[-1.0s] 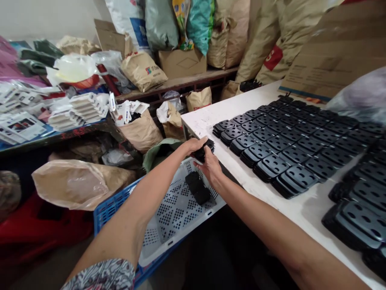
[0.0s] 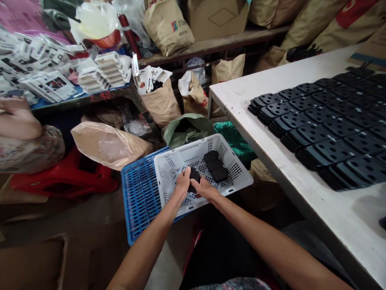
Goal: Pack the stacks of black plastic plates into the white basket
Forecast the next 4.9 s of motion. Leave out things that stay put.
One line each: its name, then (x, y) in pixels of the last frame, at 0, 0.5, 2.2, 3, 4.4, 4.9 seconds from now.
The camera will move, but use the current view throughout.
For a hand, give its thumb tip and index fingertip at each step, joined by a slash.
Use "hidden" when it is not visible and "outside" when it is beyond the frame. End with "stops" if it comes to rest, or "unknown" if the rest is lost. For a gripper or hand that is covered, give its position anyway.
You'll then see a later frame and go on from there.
stack of black plastic plates: (194, 179) (194, 181) (196, 183) (184, 175) (173, 175) (173, 174)
right hand: (190, 178)/(191, 177) (192, 180)/(190, 181) (194, 179)/(191, 182) (182, 173)/(183, 174) (173, 173)/(175, 172) unknown

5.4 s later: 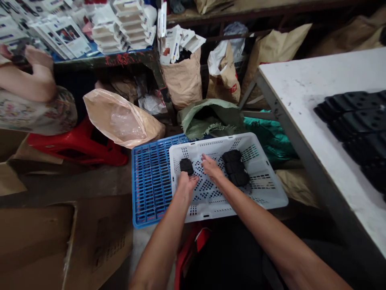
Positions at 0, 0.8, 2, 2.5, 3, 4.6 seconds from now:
stack of black plastic plates: outside outside outside outside outside (376, 231)
left hand: (187, 167)/(190, 167) (362, 208)/outside outside outside outside outside
right hand: (200, 157)/(199, 154) outside outside outside outside outside

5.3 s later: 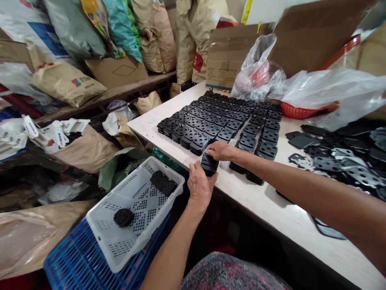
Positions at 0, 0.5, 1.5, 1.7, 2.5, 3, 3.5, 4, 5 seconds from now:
stack of black plastic plates: (209, 163) (206, 170) (190, 214) (180, 241) (139, 231) (130, 210) (137, 204) (136, 207) (133, 208)
right hand: (208, 152)/(208, 158) (204, 158)/(203, 161) (208, 179)/(195, 173) (197, 196)/(172, 207) (134, 205)/(133, 220) (131, 200)/(135, 206) (137, 204)/(141, 202) (137, 203)/(139, 204) (133, 210)/(136, 206)

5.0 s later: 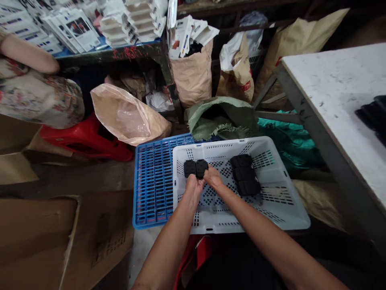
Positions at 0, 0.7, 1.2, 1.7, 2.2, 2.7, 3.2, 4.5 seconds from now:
left hand: (196, 169)/(196, 166) (198, 166)/(196, 163) (231, 183)/(231, 182) (343, 285)/(348, 272) outside outside outside outside
right hand: (200, 170)/(203, 168) (206, 174)/(207, 165) (269, 250)/(254, 233) outside unknown

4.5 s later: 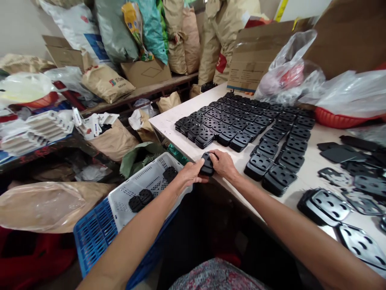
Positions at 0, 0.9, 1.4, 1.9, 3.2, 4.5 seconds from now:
stack of black plastic plates: (207, 164) (178, 236) (152, 224) (147, 193) (157, 189) (151, 188)
left hand: (204, 159)/(208, 167) (181, 227)/(187, 243) (153, 215)/(162, 227) (148, 186)/(154, 195) unknown
right hand: (210, 155)/(206, 154) (187, 197)/(169, 216) (149, 196)/(147, 212) (143, 171)/(140, 184) (156, 185)/(157, 186) (152, 186)/(155, 182)

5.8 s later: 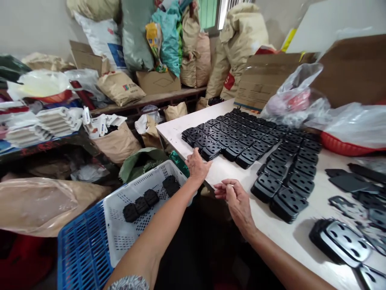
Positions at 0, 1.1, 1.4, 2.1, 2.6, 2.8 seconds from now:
stack of black plastic plates: (210, 151) (211, 152) (212, 152) (211, 164) (210, 175) (211, 184)
left hand: (211, 163)/(200, 149) (212, 161)/(202, 149) (213, 161)/(203, 149) (212, 173)/(200, 162) (220, 184)/(203, 173) (215, 180)/(213, 185)
right hand: (227, 182)/(223, 183) (226, 182)/(220, 183) (226, 181)/(221, 182) (229, 167)/(226, 161) (214, 164)/(210, 165) (212, 172)/(208, 172)

